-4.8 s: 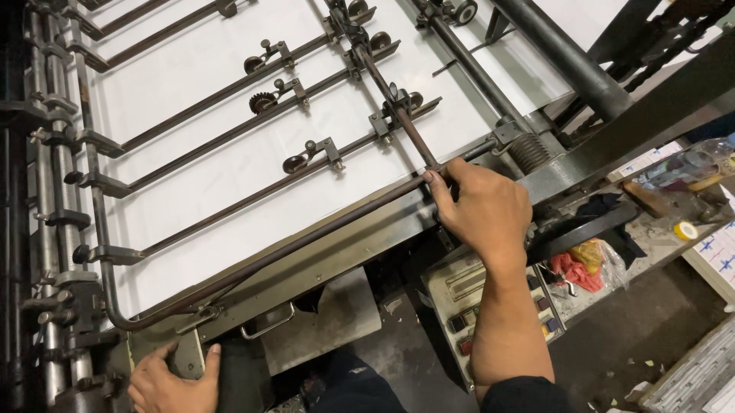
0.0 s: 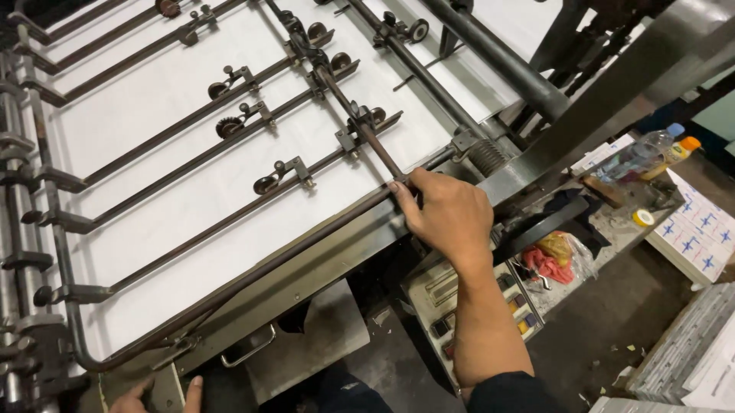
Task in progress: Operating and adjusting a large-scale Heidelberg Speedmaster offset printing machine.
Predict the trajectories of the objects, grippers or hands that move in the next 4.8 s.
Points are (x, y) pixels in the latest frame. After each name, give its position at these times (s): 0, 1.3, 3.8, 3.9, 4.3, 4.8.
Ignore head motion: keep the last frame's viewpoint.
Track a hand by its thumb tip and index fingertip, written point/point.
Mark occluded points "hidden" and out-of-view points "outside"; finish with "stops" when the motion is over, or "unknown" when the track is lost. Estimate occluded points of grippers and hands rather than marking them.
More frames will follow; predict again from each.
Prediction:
right hand: (392, 187)/(416, 191) (404, 185)/(433, 191) unknown

